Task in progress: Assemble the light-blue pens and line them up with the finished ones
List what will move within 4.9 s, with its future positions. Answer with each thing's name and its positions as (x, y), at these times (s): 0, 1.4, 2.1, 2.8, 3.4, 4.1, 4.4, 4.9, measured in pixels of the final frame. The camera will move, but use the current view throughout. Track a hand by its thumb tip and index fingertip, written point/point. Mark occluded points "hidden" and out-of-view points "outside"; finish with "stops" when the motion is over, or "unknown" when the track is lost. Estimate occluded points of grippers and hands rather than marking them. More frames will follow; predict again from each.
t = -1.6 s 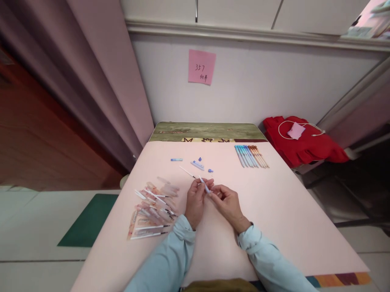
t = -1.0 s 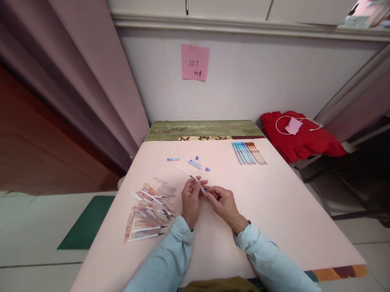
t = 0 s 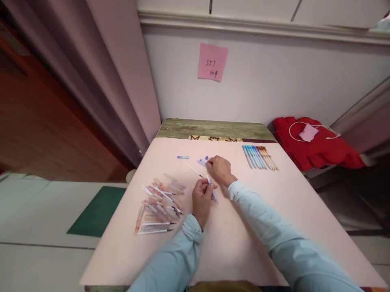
light-blue pen lower barrel with refill: (213, 192) (209, 191) (210, 192) (218, 197) (227, 207) (217, 193) (215, 190) (213, 187)
light-blue patterned pen upper barrel: (183, 157) (207, 167) (208, 170) (209, 173) stops
light-blue patterned pen upper barrel: (204, 161) hidden (205, 163) (233, 167) (230, 172) (224, 178) (223, 183) (224, 189)
left hand: (214, 183)/(211, 185) (207, 180)/(205, 181) (208, 181)/(206, 182) (220, 185)/(218, 184) (231, 196)/(229, 189) (216, 183)/(216, 183) (216, 182)/(219, 184) (217, 182)/(218, 180)
right hand: (209, 163)/(209, 164) (212, 169)/(213, 170) (207, 165)/(209, 165) (233, 170)/(230, 172) (233, 175)/(231, 167) (227, 179)/(224, 178) (226, 185)/(222, 179) (224, 184)/(218, 183)

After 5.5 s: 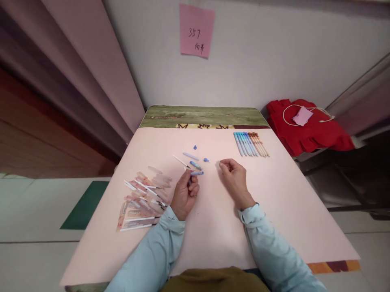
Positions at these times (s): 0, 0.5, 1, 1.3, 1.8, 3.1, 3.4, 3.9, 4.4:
light-blue patterned pen upper barrel: (197, 173) (190, 177) (191, 176) (202, 180) (205, 172) (210, 169) (208, 172) (204, 176) (199, 182)
left hand: (189, 169)/(192, 174) (186, 169)/(192, 172) (185, 169)/(190, 172) (196, 174)/(199, 176) (197, 176)/(198, 176) (205, 181)/(201, 173) (202, 178)/(200, 174) (198, 176)/(197, 178) (198, 177)/(196, 183)
right hand: (220, 163)/(220, 165) (212, 163)/(211, 164) (208, 171)/(209, 174) (211, 175)/(212, 177) (205, 179)/(203, 170) (216, 165)/(214, 167) (210, 169)/(209, 172) (203, 178)/(204, 174) (199, 188)/(197, 182)

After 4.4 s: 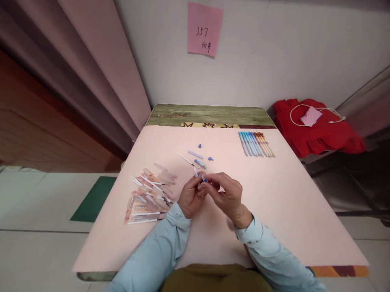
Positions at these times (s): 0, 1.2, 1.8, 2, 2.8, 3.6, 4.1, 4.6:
light-blue pen lower barrel with refill: (196, 174) (192, 174) (193, 173) (192, 173) (196, 172) (197, 175) (198, 175) (211, 206)
light-blue patterned pen upper barrel: (205, 179) (200, 173) (205, 175) (206, 176) (211, 177) (208, 178) (218, 184) (213, 172)
left hand: (203, 174)/(201, 180) (200, 174)/(199, 175) (200, 172)/(200, 174) (200, 172)/(200, 173) (206, 173)/(203, 174) (204, 175)/(203, 178) (208, 174)/(207, 177) (215, 189)/(218, 192)
right hand: (205, 184)/(202, 179) (217, 170)/(216, 172) (217, 179)/(216, 180) (217, 178)/(216, 179) (220, 181)/(224, 185) (213, 180)/(207, 175) (210, 175)/(212, 187) (215, 166)/(214, 172)

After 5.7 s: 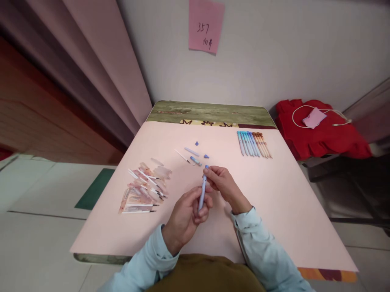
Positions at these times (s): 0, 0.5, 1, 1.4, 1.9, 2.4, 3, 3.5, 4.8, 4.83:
light-blue pen lower barrel with refill: (202, 200) (199, 201) (193, 202) (198, 210) (201, 201) (208, 202) (208, 197) (209, 195) (210, 201) (208, 200)
light-blue patterned pen upper barrel: (205, 176) (202, 176) (195, 176) (199, 183) (188, 183) (194, 179) (190, 183) (190, 185) (193, 187) (193, 187)
left hand: (203, 189)/(210, 191) (202, 185)/(204, 193) (194, 187)/(201, 194) (198, 194)/(204, 202) (194, 186)/(197, 188) (199, 194)/(209, 187) (193, 182)/(193, 181) (198, 188)/(194, 184) (200, 190)/(197, 187) (199, 190)/(197, 188)
right hand: (204, 170)/(209, 179) (201, 174)/(204, 184) (196, 185)/(192, 188) (201, 190)/(201, 195) (202, 210)/(205, 203) (214, 213)/(214, 208) (216, 206)/(215, 201) (219, 200)/(218, 205) (211, 205)/(213, 199) (211, 205)/(213, 200)

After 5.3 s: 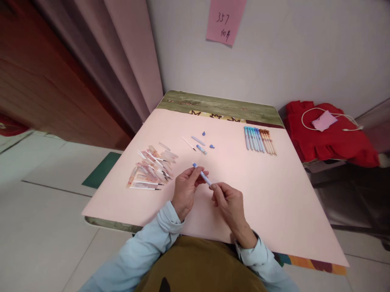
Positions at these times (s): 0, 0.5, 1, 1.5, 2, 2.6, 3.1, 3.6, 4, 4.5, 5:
light-blue pen lower barrel with refill: (207, 181) (212, 178) (194, 152) (180, 131) (190, 120) (194, 118) (198, 113) (219, 87) (232, 112) (279, 98) (255, 116)
light-blue patterned pen upper barrel: (198, 170) (201, 166) (187, 147) (188, 138) (199, 133) (204, 133) (206, 135) (207, 132) (211, 129) (254, 115) (245, 122)
small blue pen topper: (211, 146) (211, 146) (211, 146) (211, 144) (208, 131) (209, 133) (209, 136) (204, 126) (207, 122) (252, 109) (244, 117)
left hand: (202, 168)/(203, 169) (209, 173)/(211, 176) (192, 157)/(193, 160) (190, 154)/(192, 157) (199, 152)/(201, 155) (202, 153)/(202, 157) (204, 154)/(204, 157) (210, 149)/(211, 150) (214, 143)/(210, 145) (220, 171)/(219, 169) (220, 176)/(222, 175)
right hand: (214, 185)/(210, 192) (214, 184)/(209, 191) (219, 166)/(215, 172) (211, 146)/(209, 144) (210, 132)/(209, 134) (211, 134)/(210, 136) (210, 138)/(208, 141) (221, 132)/(219, 133) (211, 159)/(213, 163) (247, 143)/(247, 146) (245, 142)/(244, 143)

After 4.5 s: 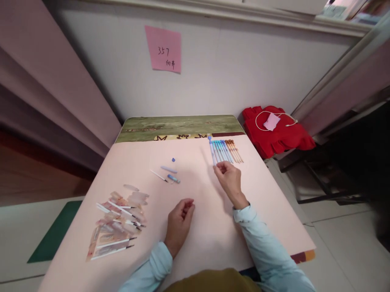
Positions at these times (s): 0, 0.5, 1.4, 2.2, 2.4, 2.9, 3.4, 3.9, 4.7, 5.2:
light-blue pen lower barrel with refill: (214, 158) (209, 153) (191, 171) stops
light-blue patterned pen upper barrel: (174, 178) (174, 178) (174, 178) (172, 194) (169, 203) (168, 208) (162, 203) (164, 204) (164, 203) (172, 210)
light-blue patterned pen upper barrel: (211, 146) (209, 146) (204, 154) stops
small blue pen topper: (210, 138) (208, 140) (204, 149) stops
left hand: (196, 205)/(195, 202) (197, 211)/(199, 209) (196, 212)/(200, 211) (169, 202)/(170, 199) (171, 203)/(170, 200) (165, 207)/(166, 203) (160, 202)/(159, 201) (161, 202)/(160, 202) (161, 202)/(162, 201) (169, 212)/(166, 211)
right hand: (216, 167)/(216, 169) (216, 161)/(215, 161) (202, 163)/(203, 164) (177, 197)/(178, 199) (173, 210)/(175, 212) (177, 185)/(174, 183) (176, 190)/(176, 191) (176, 201)/(177, 198) (173, 206)/(176, 198) (181, 204)/(182, 201)

